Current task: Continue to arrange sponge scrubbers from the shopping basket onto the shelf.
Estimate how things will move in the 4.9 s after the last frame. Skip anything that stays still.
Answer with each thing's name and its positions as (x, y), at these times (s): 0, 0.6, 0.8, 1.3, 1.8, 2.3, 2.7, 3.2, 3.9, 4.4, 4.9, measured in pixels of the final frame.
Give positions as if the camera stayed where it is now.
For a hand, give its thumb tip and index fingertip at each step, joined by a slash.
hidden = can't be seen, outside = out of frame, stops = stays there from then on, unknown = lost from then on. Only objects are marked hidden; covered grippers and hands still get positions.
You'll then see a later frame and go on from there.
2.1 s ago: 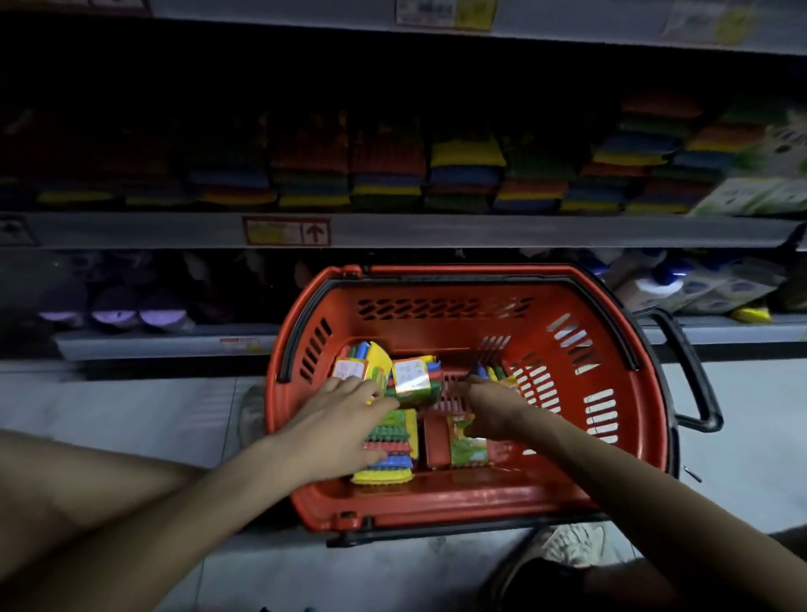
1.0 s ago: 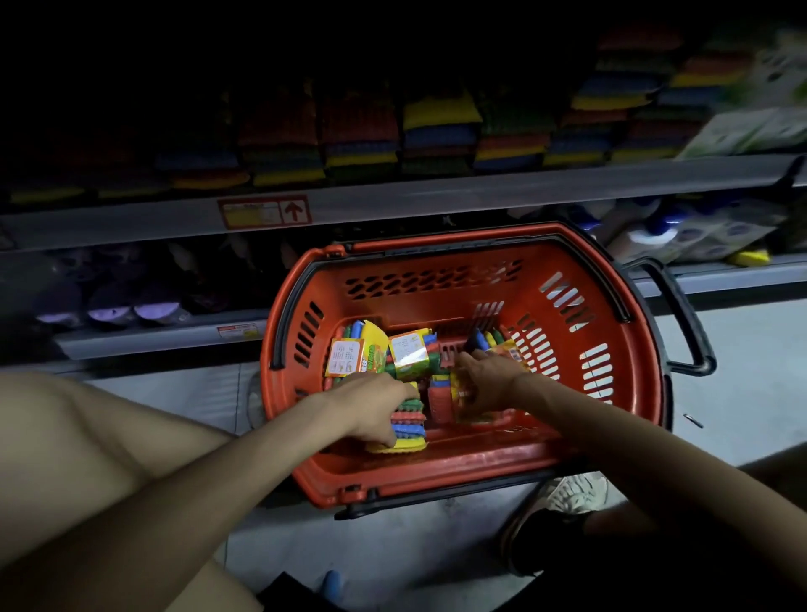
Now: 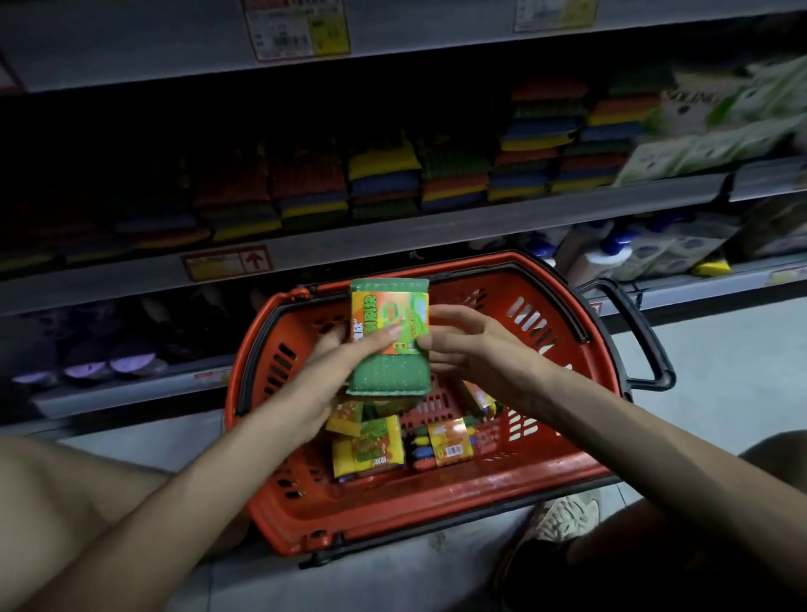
sponge scrubber pack (green, red, blue, yellow): (390, 338) (319, 350) (318, 352) (327, 314) (375, 281) (456, 263) (435, 226) (427, 203) (430, 178) (476, 141) (483, 119)
sponge scrubber pack (green, yellow, blue, red): (445, 443) (434, 443) (428, 446) (429, 362) (554, 236) (633, 209) (607, 258) (564, 311) (572, 330) (575, 313) (567, 300)
left hand: (403, 331)/(391, 325) (336, 340)/(324, 331) (334, 339)/(324, 332) (334, 297)/(337, 297) (359, 283)/(352, 267) (430, 298)/(431, 264) (423, 265)/(406, 239) (418, 239)/(396, 223) (421, 222)/(387, 221) (427, 220)/(422, 172) (429, 234)/(421, 169)
right hand: (418, 343)/(419, 317) (434, 462)/(436, 426) (434, 452)/(424, 416) (432, 382)/(442, 342) (589, 239)/(504, 240) (642, 200)/(573, 193) (571, 268)/(592, 181) (523, 317)/(537, 269) (497, 288)/(488, 213) (513, 276)/(495, 203) (518, 258)/(509, 181)

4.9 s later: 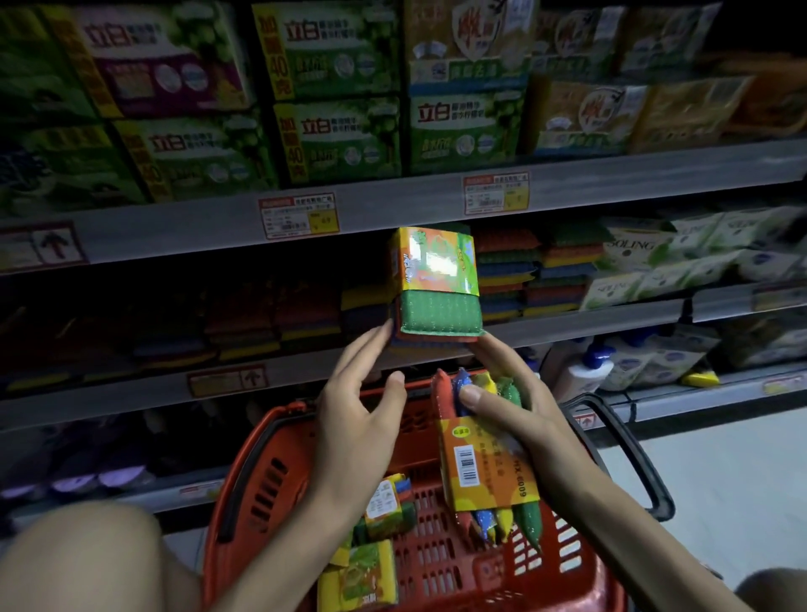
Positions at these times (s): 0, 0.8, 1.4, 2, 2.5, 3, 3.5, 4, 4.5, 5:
sponge scrubber pack (green, red, blue, yellow): (436, 285) (430, 274) (431, 265) (439, 259) stops
sponge scrubber pack (green, yellow, blue, red): (487, 459) (468, 415) (467, 384) (460, 359) (454, 359) (453, 379) (457, 399) (502, 375) (510, 370) (519, 375)
left hand: (400, 369)/(393, 316) (407, 345)/(405, 301) (414, 332)/(401, 293) (410, 295)/(406, 285) (404, 292)/(428, 310) (459, 342)/(464, 336) (427, 356)/(450, 341) (430, 300)/(433, 309) (430, 296)/(427, 302) (419, 294)/(420, 297)
right hand: (468, 402)/(466, 326) (447, 364)/(460, 301) (453, 333)/(466, 277) (443, 307)/(467, 269) (440, 305)/(461, 273) (454, 308)/(440, 309) (442, 344)/(446, 324) (481, 318)/(478, 319) (488, 309)/(489, 324) (500, 308)/(496, 319)

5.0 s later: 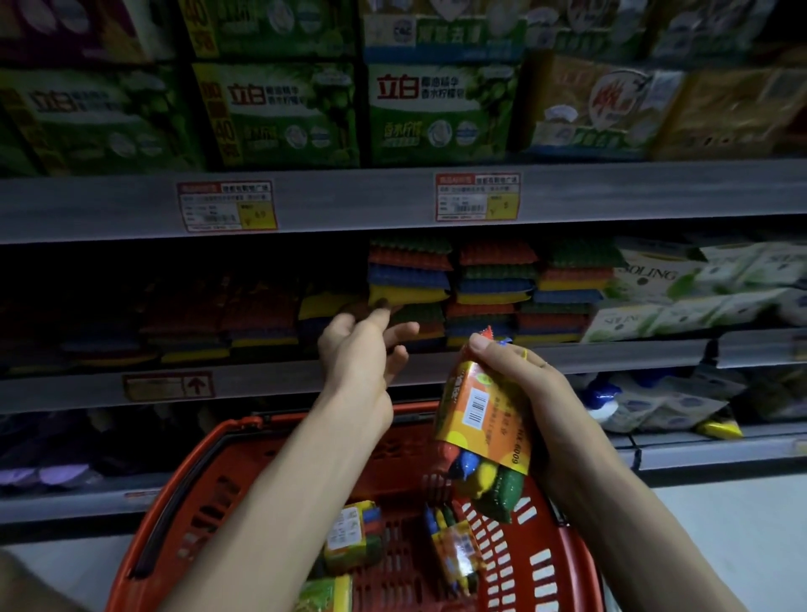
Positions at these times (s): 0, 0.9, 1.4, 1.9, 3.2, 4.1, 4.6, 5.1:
sponge scrubber pack (green, yellow, blue, red): (487, 425) (486, 425) (491, 426) (494, 430) (494, 429) (343, 439) (322, 453) (301, 424)
left hand: (384, 309)/(382, 314) (388, 319)/(375, 329) (387, 325)/(387, 333) (381, 315)/(350, 276) (391, 312)/(367, 301) (357, 428)/(385, 413) (317, 453)/(357, 444) (286, 409)/(337, 417)
right hand: (469, 341)/(469, 351) (472, 341)/(469, 347) (477, 342)/(476, 353) (481, 345)/(479, 356) (484, 346)/(478, 353) (333, 465)/(382, 357) (299, 552)/(349, 367) (270, 527)/(363, 341)

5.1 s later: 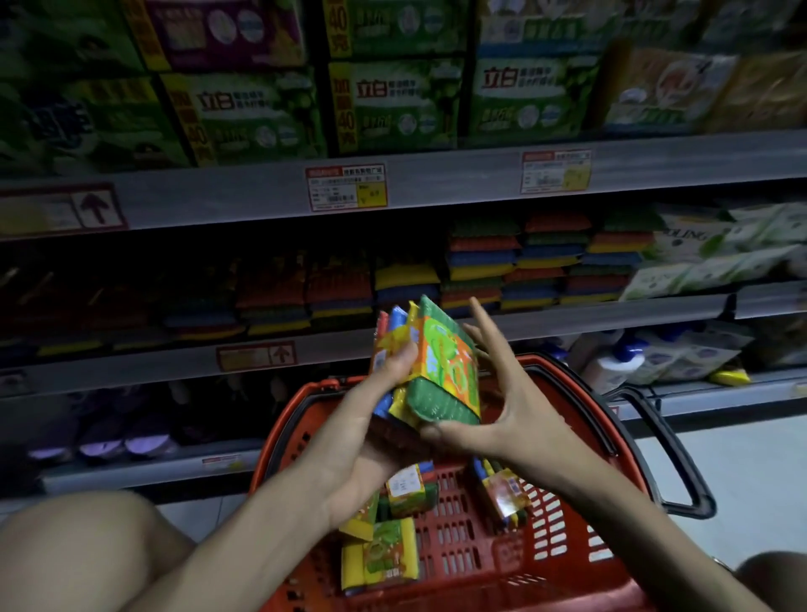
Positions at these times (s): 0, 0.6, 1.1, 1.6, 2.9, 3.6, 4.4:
sponge scrubber pack (green, yellow, blue, red): (427, 366) (427, 346) (411, 304) (417, 267) (411, 254) stops
left hand: (420, 353)/(446, 363) (386, 332)/(430, 346) (387, 354)/(364, 332) (388, 306)/(379, 284) (392, 292)/(370, 263) (398, 307)/(378, 279) (407, 292)/(371, 279)
right hand: (426, 440)/(468, 298) (431, 399)/(455, 337) (410, 355)/(448, 328) (434, 328)/(448, 270) (430, 312)/(446, 263) (425, 318)/(450, 272) (416, 311)/(444, 270)

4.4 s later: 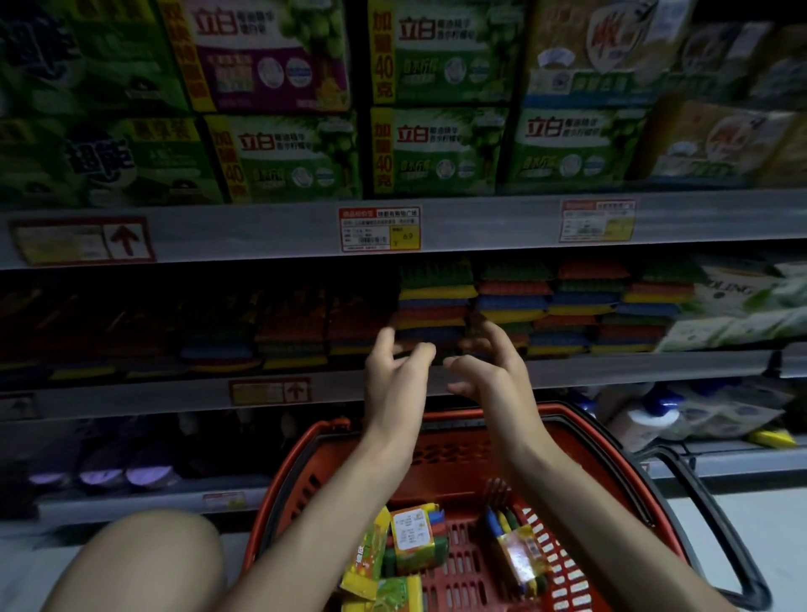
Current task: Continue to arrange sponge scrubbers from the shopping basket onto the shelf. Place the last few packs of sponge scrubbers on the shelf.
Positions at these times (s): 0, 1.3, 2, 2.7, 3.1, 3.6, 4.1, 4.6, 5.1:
sponge scrubber pack (red, green, yellow, blue): (520, 553) (520, 553) (520, 553) (504, 537) (492, 548) (513, 487) (489, 475) (521, 437) (467, 430)
sponge scrubber pack (yellow, blue, green, red): (364, 558) (364, 558) (364, 558) (363, 538) (371, 532) (396, 527) (367, 498) (370, 488) (388, 534)
left hand: (433, 337)/(395, 318) (447, 388)/(437, 333) (386, 553)/(384, 494) (337, 576)/(393, 524) (350, 586)/(400, 515) (415, 600)/(403, 450) (400, 573)/(338, 422) (400, 574)/(353, 415) (389, 523)/(377, 452)
right hand: (443, 357)/(471, 313) (489, 372)/(508, 316) (515, 549)/(518, 492) (494, 559)/(506, 499) (481, 562)/(499, 498) (522, 567)/(532, 450) (519, 528)/(527, 439) (519, 500)/(562, 409) (468, 496)/(510, 416)

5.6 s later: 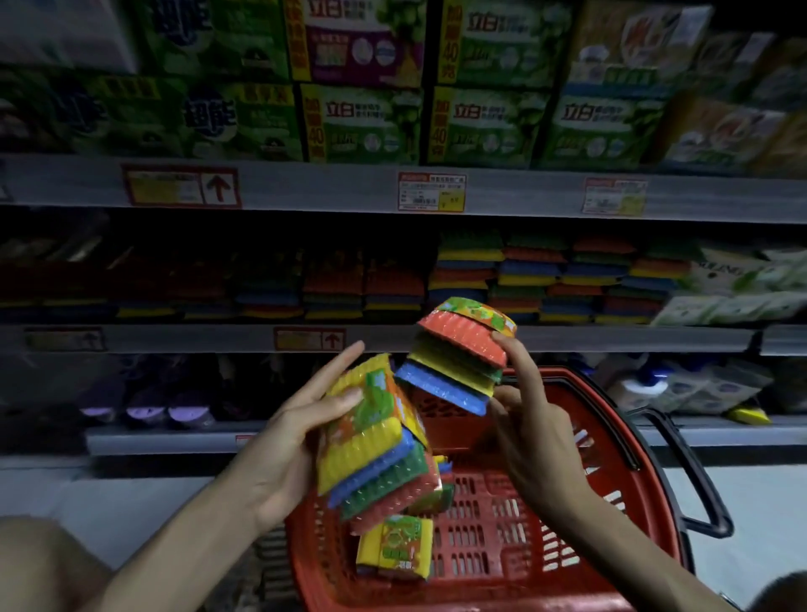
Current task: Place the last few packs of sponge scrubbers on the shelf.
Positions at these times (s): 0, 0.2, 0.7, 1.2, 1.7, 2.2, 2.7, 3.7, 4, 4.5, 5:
sponge scrubber pack (red, green, yellow, blue): (458, 353) (453, 364) (425, 350) (407, 312) (373, 289) (374, 280) (389, 269) (393, 259) stops
sponge scrubber pack (yellow, blue, green, red): (373, 443) (355, 480) (346, 482) (338, 450) (336, 443) (340, 427) (343, 412) (370, 365) (376, 364) (377, 361) (377, 372)
left hand: (368, 398)/(370, 346) (374, 445)/(392, 389) (377, 415)/(371, 389) (362, 392)/(356, 351) (353, 375)/(337, 338) (357, 365)/(341, 330) (355, 357)/(343, 315) (380, 313)/(360, 277) (386, 311)/(361, 281) (385, 310)/(361, 278) (383, 319)/(367, 282)
right hand: (486, 400)/(503, 328) (483, 410)/(490, 340) (455, 393)/(453, 343) (437, 361)/(446, 309) (411, 335)/(430, 317) (412, 331)/(418, 307) (413, 317)/(424, 307) (418, 294)/(438, 287) (419, 297)/(423, 287) (422, 291)/(442, 297) (474, 296)/(487, 303)

